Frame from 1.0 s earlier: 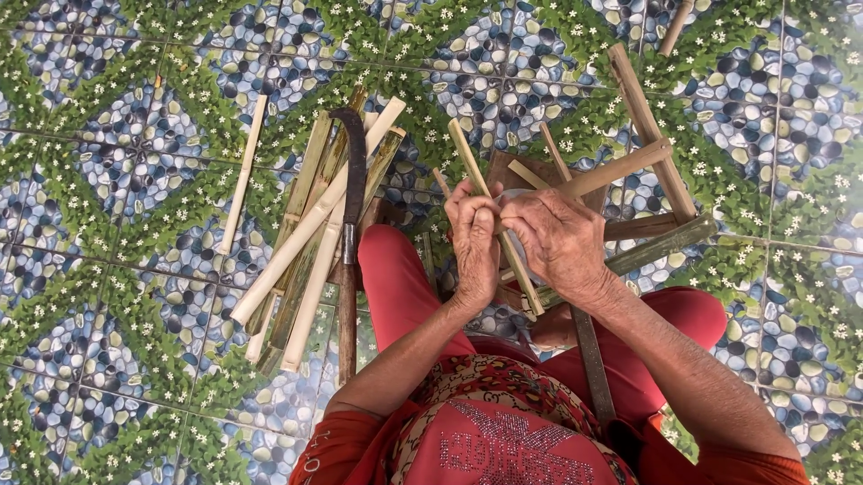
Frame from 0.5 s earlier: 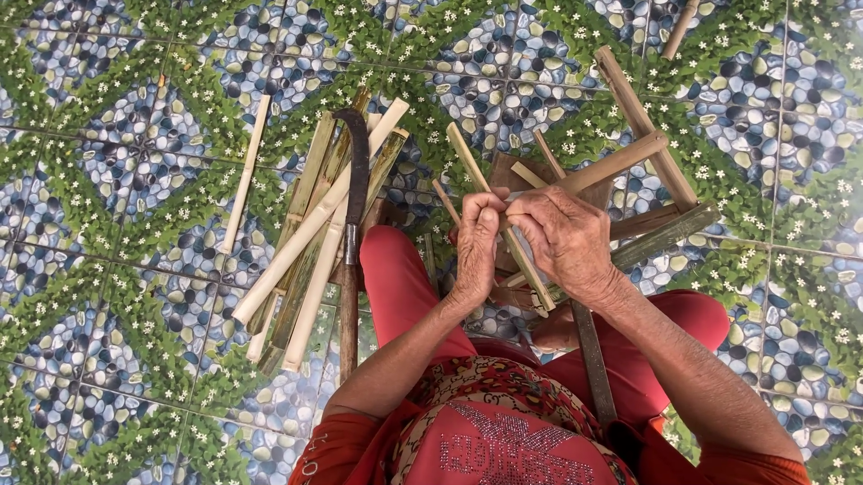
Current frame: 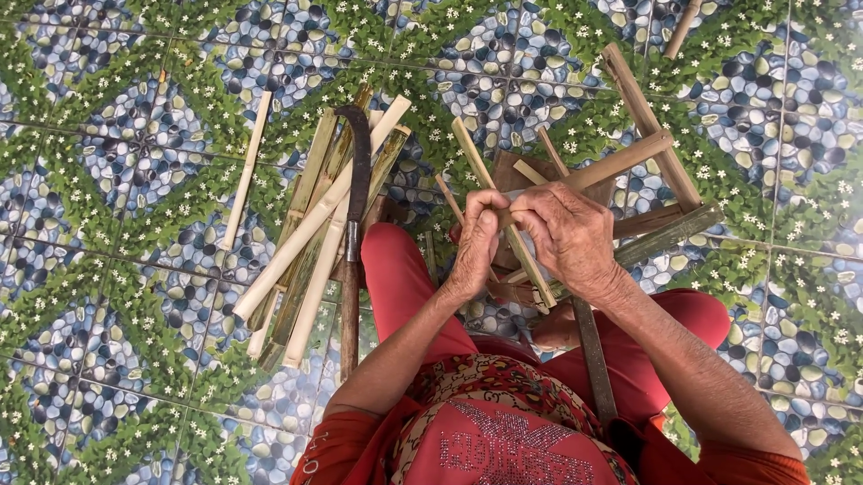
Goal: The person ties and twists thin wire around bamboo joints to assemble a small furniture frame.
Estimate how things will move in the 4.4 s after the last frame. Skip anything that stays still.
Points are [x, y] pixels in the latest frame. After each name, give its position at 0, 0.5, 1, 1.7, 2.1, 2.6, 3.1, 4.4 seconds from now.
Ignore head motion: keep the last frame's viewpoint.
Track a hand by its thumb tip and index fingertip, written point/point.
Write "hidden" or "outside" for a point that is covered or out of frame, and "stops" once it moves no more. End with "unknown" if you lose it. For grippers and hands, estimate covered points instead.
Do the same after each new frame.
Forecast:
left hand: [487, 209]/[503, 203] [484, 211]/[502, 198] [488, 208]/[505, 177] [501, 212]/[505, 202] [502, 212]/[504, 207] [492, 207]/[505, 203] [491, 255]/[510, 201] [498, 231]/[485, 211]
right hand: [512, 206]/[516, 210] [513, 207]/[517, 211] [513, 206]/[519, 214] [510, 208]/[525, 212] [499, 213]/[518, 210] [511, 216]/[526, 205] [517, 213]/[524, 216] [523, 213]/[530, 221]

